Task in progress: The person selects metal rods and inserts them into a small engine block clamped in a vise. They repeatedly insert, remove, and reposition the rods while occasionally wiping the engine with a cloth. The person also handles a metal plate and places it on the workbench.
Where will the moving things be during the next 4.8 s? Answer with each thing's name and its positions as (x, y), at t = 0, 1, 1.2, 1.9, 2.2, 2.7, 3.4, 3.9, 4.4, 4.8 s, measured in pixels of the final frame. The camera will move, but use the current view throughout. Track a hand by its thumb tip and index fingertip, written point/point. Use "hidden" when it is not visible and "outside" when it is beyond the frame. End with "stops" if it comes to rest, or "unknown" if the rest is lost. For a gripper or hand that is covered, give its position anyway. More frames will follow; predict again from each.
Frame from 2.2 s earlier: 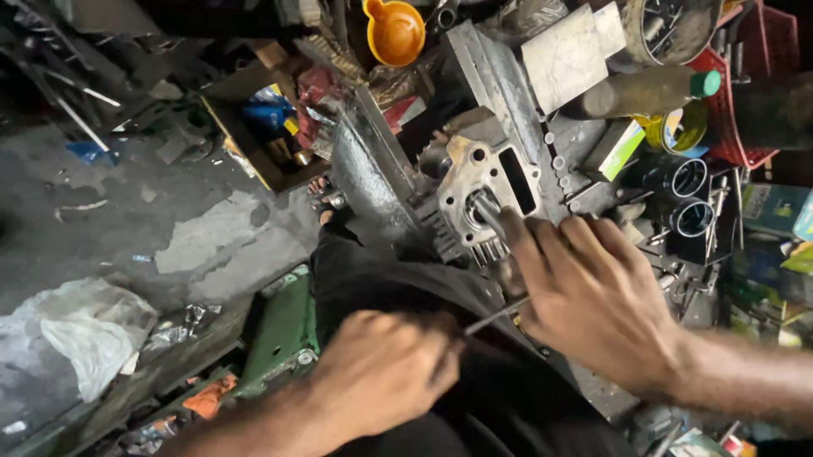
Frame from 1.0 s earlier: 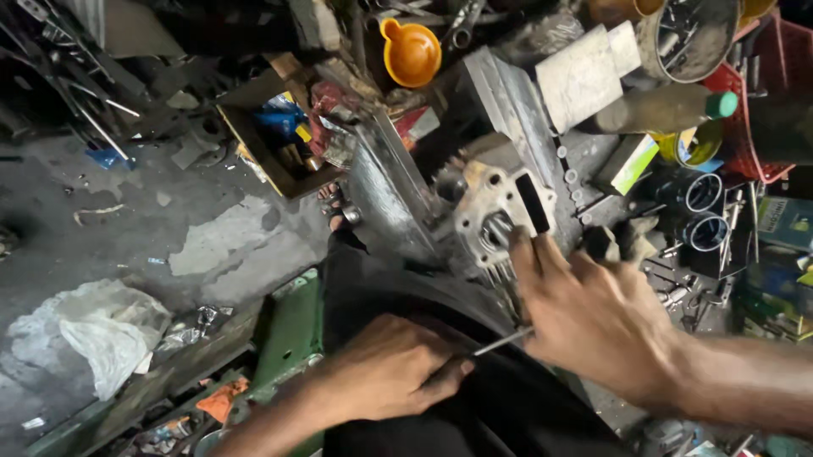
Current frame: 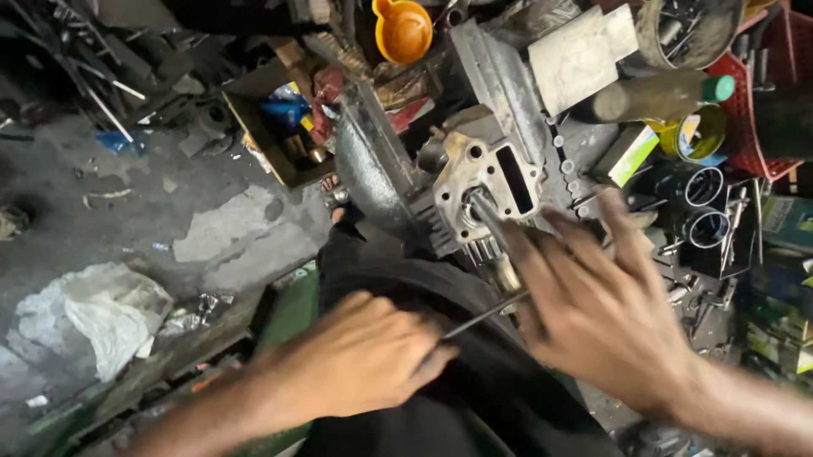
T-handle metal valve seat cutter: (518, 273) (582, 344) (673, 360) hidden hidden hidden hidden hidden (724, 455) (724, 455)
dirty grey-beige cloth: (635, 231) (635, 231) (635, 231) (648, 241) (641, 297) (502, 214) (457, 168) (438, 162) (469, 181) (535, 216)
left hand: (453, 352)/(429, 335) (564, 136)/(591, 110) (296, 79)/(290, 68) (250, 154)/(238, 143) (240, 172)/(230, 164) (276, 184)/(269, 178) (182, 223)/(180, 221) (198, 210)/(194, 203) (197, 197)/(192, 192) (153, 145)/(149, 144)
right hand: (531, 283)/(531, 216) (590, 335)/(585, 324) (587, 338)/(594, 324) (572, 233)/(606, 220) (636, 321)/(654, 319) (497, 251)/(517, 215) (446, 232)/(421, 186) (384, 233)/(378, 186) (449, 249)/(448, 203) (617, 232)/(649, 220)

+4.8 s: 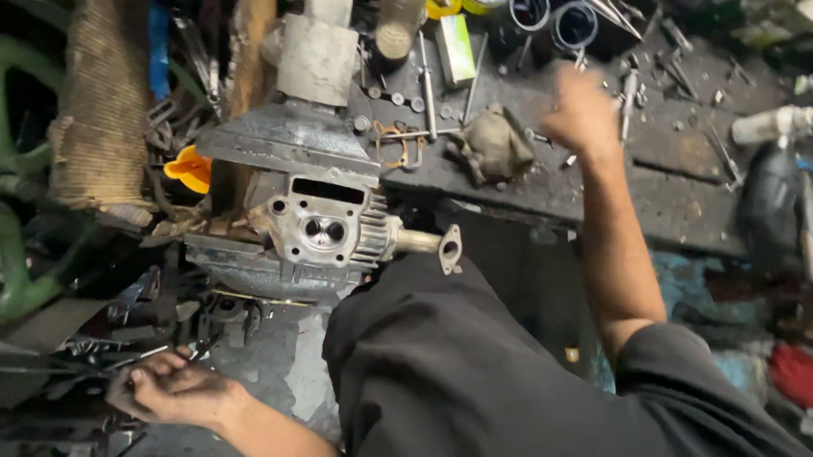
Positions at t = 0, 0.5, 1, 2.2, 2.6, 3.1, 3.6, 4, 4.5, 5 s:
small metal engine valve: hidden hidden (533, 28) (288, 243) (288, 236) (293, 235) (287, 228) (283, 232) (278, 233) (268, 249)
left hand: (135, 368)/(136, 368) (94, 278)/(79, 270) (218, 157)/(164, 158) (248, 125)/(239, 129) (253, 118)/(243, 129) (258, 111)/(249, 120) (261, 114)/(269, 112) (258, 119)/(266, 126) (252, 114)/(257, 114) (248, 99)/(251, 97)
right hand: (546, 105)/(564, 70) (617, 55)/(617, 53) (540, 73)/(536, 3) (305, 219)/(319, 219) (318, 214)/(314, 220) (335, 234)/(330, 216) (329, 238)/(300, 217) (325, 241)/(299, 221) (322, 238)/(289, 223) (354, 260)/(281, 200)

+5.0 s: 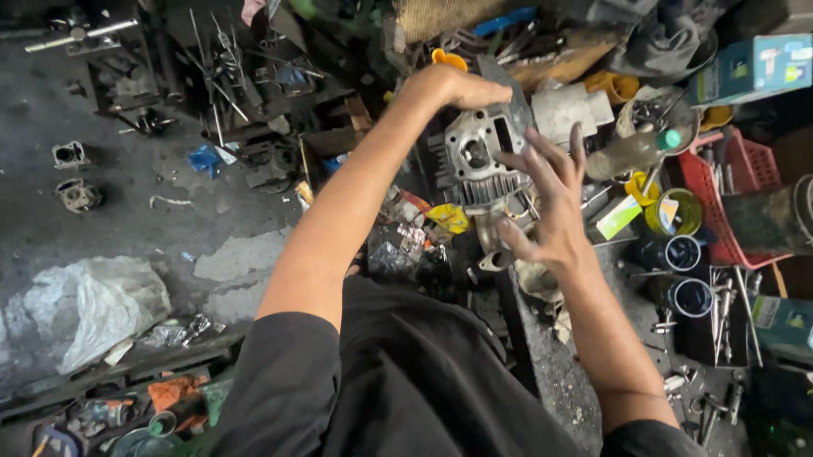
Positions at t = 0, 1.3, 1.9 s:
small metal engine valve: (476, 155) (482, 144) (498, 147)
left hand: (511, 103)/(499, 106) (535, 90)/(522, 87) (535, 90)/(501, 91)
right hand: (497, 217)/(524, 145) (498, 183)/(542, 109) (498, 173)/(513, 114)

